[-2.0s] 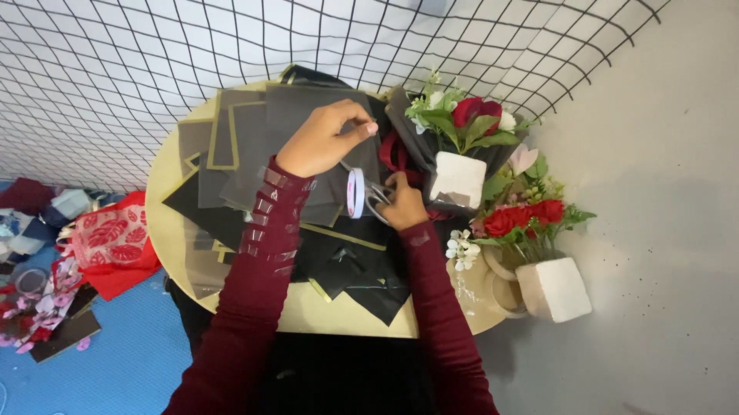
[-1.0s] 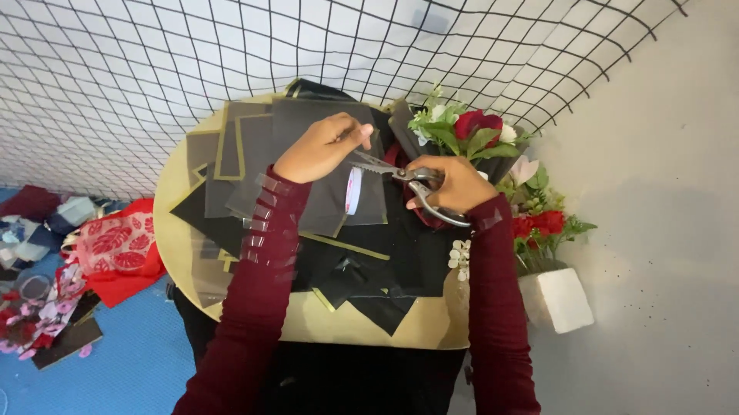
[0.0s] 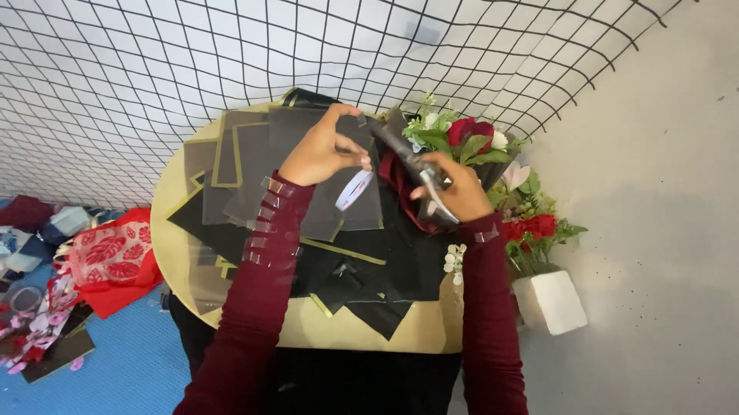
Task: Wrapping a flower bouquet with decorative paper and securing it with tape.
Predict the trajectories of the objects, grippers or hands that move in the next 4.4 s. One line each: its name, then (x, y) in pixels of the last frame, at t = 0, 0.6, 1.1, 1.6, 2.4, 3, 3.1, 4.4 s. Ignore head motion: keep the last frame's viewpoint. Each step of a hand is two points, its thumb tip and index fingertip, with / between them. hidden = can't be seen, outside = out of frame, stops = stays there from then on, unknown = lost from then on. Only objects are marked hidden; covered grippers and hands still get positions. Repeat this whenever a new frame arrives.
silver scissors: (418, 171) (402, 189) (404, 186) (392, 191) (407, 197) (399, 201) (399, 201) (356, 200)
roll of clear tape: (353, 190) (348, 189) (345, 188) (336, 188) (349, 195) (341, 200) (341, 198) (311, 175)
left hand: (364, 162)/(362, 116) (359, 129)/(365, 121) (360, 167)/(360, 79) (362, 156)/(350, 72) (378, 156)/(365, 74) (373, 155)/(367, 81) (370, 154)/(365, 83) (373, 158)/(391, 100)
right hand: (412, 193)/(418, 160) (399, 223)/(397, 183) (399, 221)/(405, 185) (384, 226)/(390, 187) (401, 231)/(406, 197) (394, 234)/(398, 201) (392, 232)/(398, 201) (387, 183)/(388, 183)

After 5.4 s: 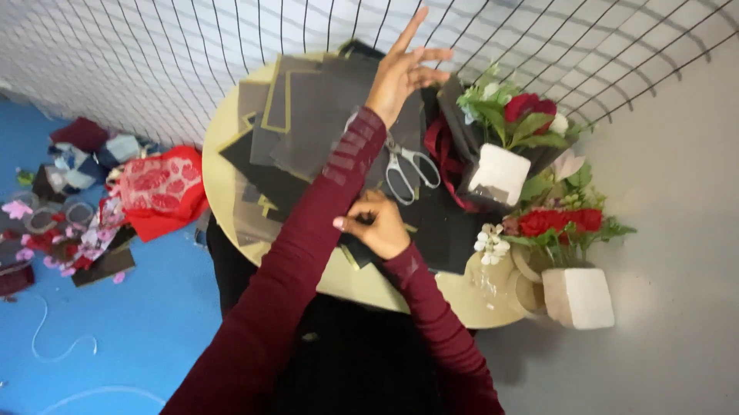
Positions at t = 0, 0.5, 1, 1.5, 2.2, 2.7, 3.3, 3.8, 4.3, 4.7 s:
left hand: (422, 49)/(420, 11) (410, 62)/(449, 65) (401, 83)/(425, 87) (426, 94)/(445, 101) (441, 103)/(451, 112) (407, 98)/(430, 124) (402, 109)/(419, 120) (388, 112)/(401, 123) (392, 114)/(401, 126) (394, 115)/(402, 126)
right hand: (334, 221)/(347, 226) (444, 131)/(450, 130) (408, 172)/(401, 164) (328, 220)/(327, 214) (331, 218)/(342, 188) (439, 144)/(444, 140) (414, 144)/(419, 146) (333, 233)/(333, 224) (303, 240)/(310, 239) (298, 242)/(318, 231)

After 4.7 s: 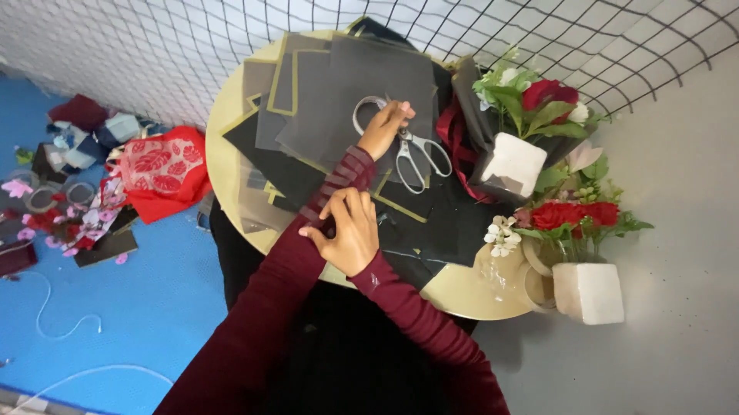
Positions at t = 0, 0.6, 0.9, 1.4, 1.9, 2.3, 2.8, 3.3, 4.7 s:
silver scissors: (412, 148) (412, 148) (412, 148) (410, 141) (438, 150) (465, 191) (472, 205) (486, 218) (486, 218)
roll of clear tape: (372, 116) (372, 116) (372, 116) (374, 118) (411, 137) (443, 213) (456, 234) (463, 235) (463, 235)
gray gold-edged wrapping sheet: (375, 95) (375, 95) (375, 95) (375, 95) (375, 95) (388, 131) (386, 124) (389, 122) (386, 117)
left hand: (406, 100)/(413, 112) (406, 108)/(412, 120) (405, 129)/(411, 115) (394, 134)/(389, 122) (420, 154)/(428, 131) (434, 222)/(455, 190) (381, 176)/(387, 134) (369, 119)/(367, 114) (340, 190)/(365, 114)
right hand: (304, 231)/(325, 221) (295, 218)/(307, 204) (356, 163)/(362, 164) (404, 167)/(423, 147) (433, 152)/(435, 138) (455, 210)/(460, 185) (463, 224)/(473, 207) (369, 178)/(383, 142) (386, 171)/(382, 150)

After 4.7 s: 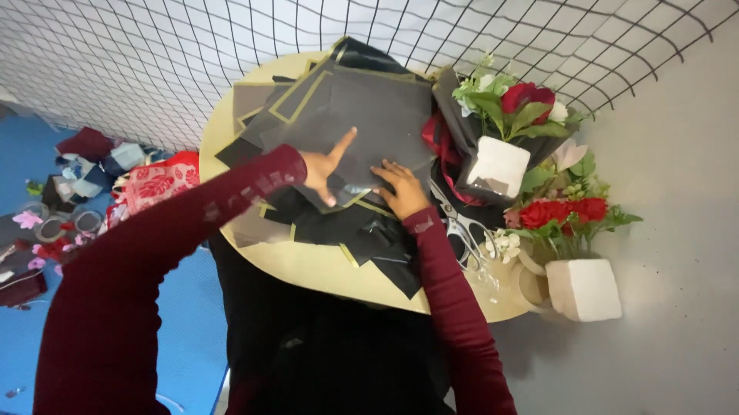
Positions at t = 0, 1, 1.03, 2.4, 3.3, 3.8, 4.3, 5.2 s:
gray gold-edged wrapping sheet: (372, 136) (375, 155) (374, 153) (388, 163) (389, 165) (388, 163) (388, 164) (387, 157)
left hand: (329, 209)/(349, 135) (354, 140)/(341, 124) (353, 136)/(341, 120) (375, 162)/(373, 139) (373, 183)/(375, 141) (377, 181)/(371, 138) (375, 183)/(369, 139) (361, 173)/(373, 142)
right hand: (375, 188)/(370, 168) (373, 196)/(394, 162) (372, 198)/(390, 163) (373, 175)/(382, 149) (376, 189)/(373, 159) (374, 188)/(376, 160) (373, 191)/(376, 160) (322, 188)/(319, 185)

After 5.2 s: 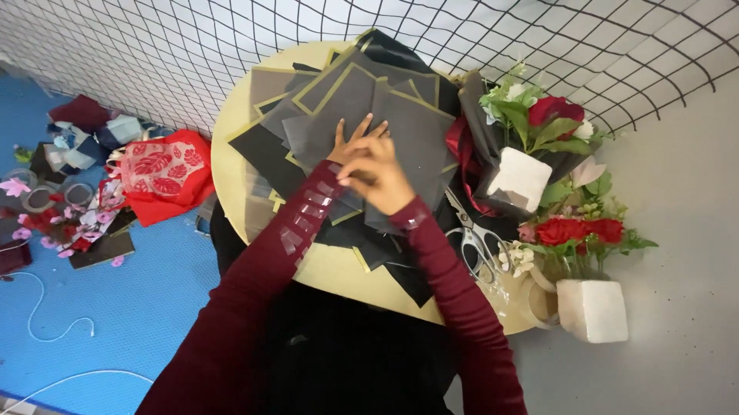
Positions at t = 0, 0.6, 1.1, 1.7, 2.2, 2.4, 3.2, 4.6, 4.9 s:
gray gold-edged wrapping sheet: (404, 152) (403, 166) (403, 163) (403, 160) (404, 162) (406, 162) (400, 147) (381, 79) (375, 81)
red and white bouquet on foam base: (531, 135) (531, 135) (531, 135) (531, 135) (531, 135) (531, 135) (536, 139) (464, 119) (462, 127)
left hand: (376, 166)/(391, 136) (393, 182)/(387, 135) (391, 180)/(386, 134) (391, 179)/(386, 132) (390, 183)/(385, 133) (389, 184)/(385, 134) (404, 133)/(386, 122) (352, 98)/(386, 95) (359, 101)/(392, 97)
right hand: (339, 179)/(337, 176) (393, 155)/(391, 147) (392, 160)/(391, 152) (392, 162)/(393, 131) (391, 163)/(395, 130) (390, 173)/(395, 133) (530, 165)/(591, 185) (456, 193)/(466, 170) (455, 207)/(468, 176)

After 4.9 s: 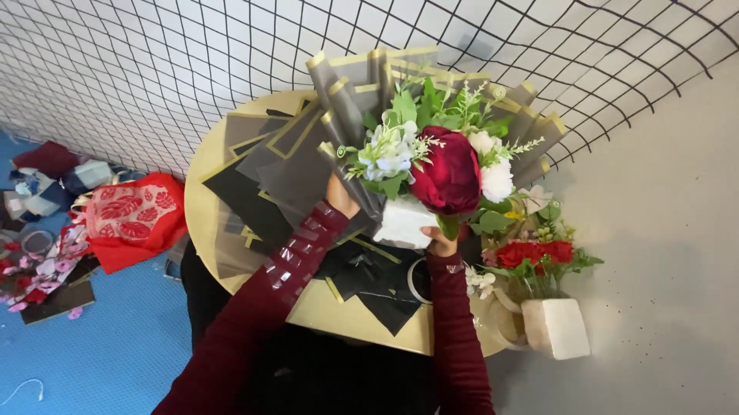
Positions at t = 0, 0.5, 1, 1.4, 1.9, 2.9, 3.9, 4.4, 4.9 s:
gray gold-edged wrapping sheet: (344, 127) (340, 125) (360, 113) (419, 104) (407, 95) (370, 111) (349, 120) (372, 120) (374, 120)
red and white bouquet on foam base: (425, 165) (428, 159) (445, 151) (487, 150) (479, 154) (447, 152) (416, 117) (425, 120) (423, 123)
left hand: (331, 144)/(360, 141) (330, 143)/(359, 141) (333, 144)/(366, 132) (403, 192)/(407, 177) (401, 197)/(401, 188) (398, 207)/(401, 202) (388, 181)/(402, 174) (388, 185)/(392, 172) (393, 186)/(393, 169)
right hand: (426, 237)/(435, 208) (424, 229)/(443, 201) (428, 227)/(450, 205) (456, 223)/(473, 205) (449, 228)/(466, 208) (444, 227)/(449, 208) (426, 174)/(424, 158) (342, 225)/(330, 217) (405, 213)/(402, 213)

